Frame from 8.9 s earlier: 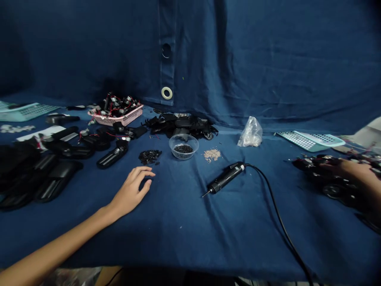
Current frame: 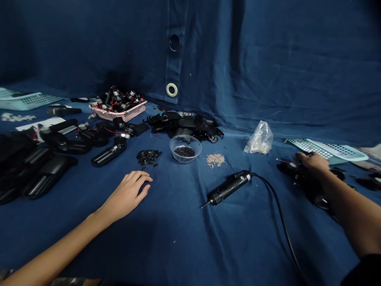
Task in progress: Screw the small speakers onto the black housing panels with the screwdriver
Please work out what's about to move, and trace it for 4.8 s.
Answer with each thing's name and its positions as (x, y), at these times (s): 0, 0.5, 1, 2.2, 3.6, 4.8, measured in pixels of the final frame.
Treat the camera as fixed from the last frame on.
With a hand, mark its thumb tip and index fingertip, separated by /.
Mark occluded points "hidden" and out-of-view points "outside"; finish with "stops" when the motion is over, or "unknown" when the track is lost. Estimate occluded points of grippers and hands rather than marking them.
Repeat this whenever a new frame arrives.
small round black speaker with wires: hidden hidden (225, 172) (140, 200) (125, 221) (123, 222)
small round black speaker with wires: hidden hidden (234, 189) (220, 222) (216, 226) (215, 229)
left hand: (149, 186)/(152, 182) (149, 186)/(152, 182) (212, 193)/(203, 158) (141, 203)/(139, 188) (167, 225)/(165, 228) (172, 232)/(174, 224)

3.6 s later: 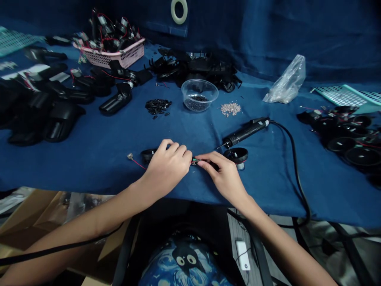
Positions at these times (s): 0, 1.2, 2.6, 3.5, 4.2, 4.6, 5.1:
small round black speaker with wires: (237, 156) (237, 158) (238, 159) (240, 162) (241, 160) (245, 161) (248, 159)
left hand: (188, 159)/(185, 163) (194, 162)/(194, 159) (195, 159)/(198, 158) (196, 156)/(195, 158) (194, 160)/(196, 163) (194, 157)/(194, 158) (192, 156)/(194, 156)
right hand: (201, 162)/(195, 159) (201, 166)/(196, 160) (202, 166)/(200, 159) (203, 168)/(199, 157) (204, 170)/(201, 160) (203, 163)/(197, 156) (208, 160)/(201, 158)

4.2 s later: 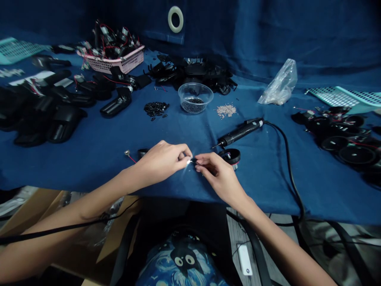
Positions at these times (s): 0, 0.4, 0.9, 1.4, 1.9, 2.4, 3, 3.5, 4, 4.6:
left hand: (189, 158)/(192, 161) (188, 155)/(189, 157) (187, 155)/(189, 155) (187, 153)/(189, 153) (186, 153)/(187, 153) (186, 153)/(185, 154) (188, 150)/(188, 152) (183, 150)/(184, 148) (182, 154)/(184, 153) (180, 155)/(183, 152)
right hand: (199, 168)/(196, 159) (197, 161)/(193, 155) (202, 158)/(196, 157) (201, 152)/(200, 141) (191, 158)/(190, 159) (192, 158)/(191, 159) (191, 158)/(190, 158) (190, 156)/(183, 152) (186, 158)/(183, 153) (186, 158)/(183, 153)

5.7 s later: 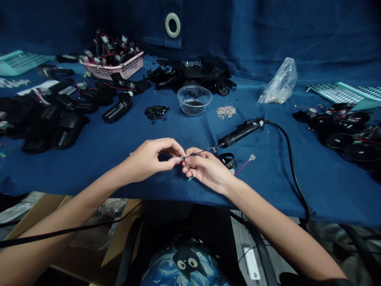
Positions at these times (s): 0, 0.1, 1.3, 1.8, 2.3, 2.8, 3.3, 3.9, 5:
small round black speaker with wires: hidden hidden (149, 157) (154, 152) (152, 153) (182, 138) (190, 160) (194, 165) (194, 159)
small round black speaker with wires: (227, 161) (227, 161) (227, 160) (283, 85) (250, 106) stops
left hand: (179, 160)/(185, 158) (179, 160)/(184, 158) (161, 156)/(156, 141) (161, 150)/(163, 145) (154, 155)/(162, 143) (179, 140)/(179, 127) (182, 145)/(197, 152) (190, 146)/(200, 166) (198, 169)/(200, 147)
right hand: (186, 160)/(186, 157) (186, 158)/(187, 156) (212, 167)/(219, 147) (288, 60)/(276, 74) (262, 88)/(260, 93) (210, 149)/(212, 129) (211, 162)/(211, 145) (202, 165)/(197, 157) (195, 165)/(189, 152)

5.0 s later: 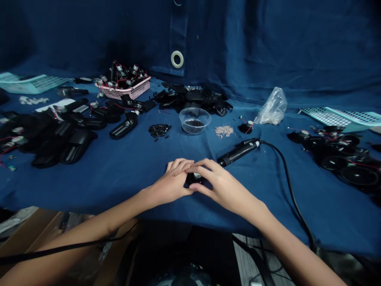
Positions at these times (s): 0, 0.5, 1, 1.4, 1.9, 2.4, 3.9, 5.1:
small round black speaker with wires: (194, 179) (198, 175) (197, 177) (197, 176) (195, 179) (195, 179) (196, 178) (172, 176)
black housing panel: hidden hidden hidden (170, 69) (165, 171) (168, 171) (180, 179) (191, 174)
left hand: (198, 189)/(200, 166) (171, 120)/(174, 119) (175, 99)/(175, 96) (167, 80)/(164, 75) (151, 181)/(153, 183) (168, 179)/(173, 168) (179, 185)/(187, 181) (180, 187)/(182, 164)
right hand: (195, 186)/(189, 172) (189, 176)/(184, 167) (203, 161)/(204, 142) (196, 177)/(194, 168) (199, 182)/(197, 177) (197, 182)/(196, 174) (193, 192)/(190, 169) (227, 140)/(255, 136)

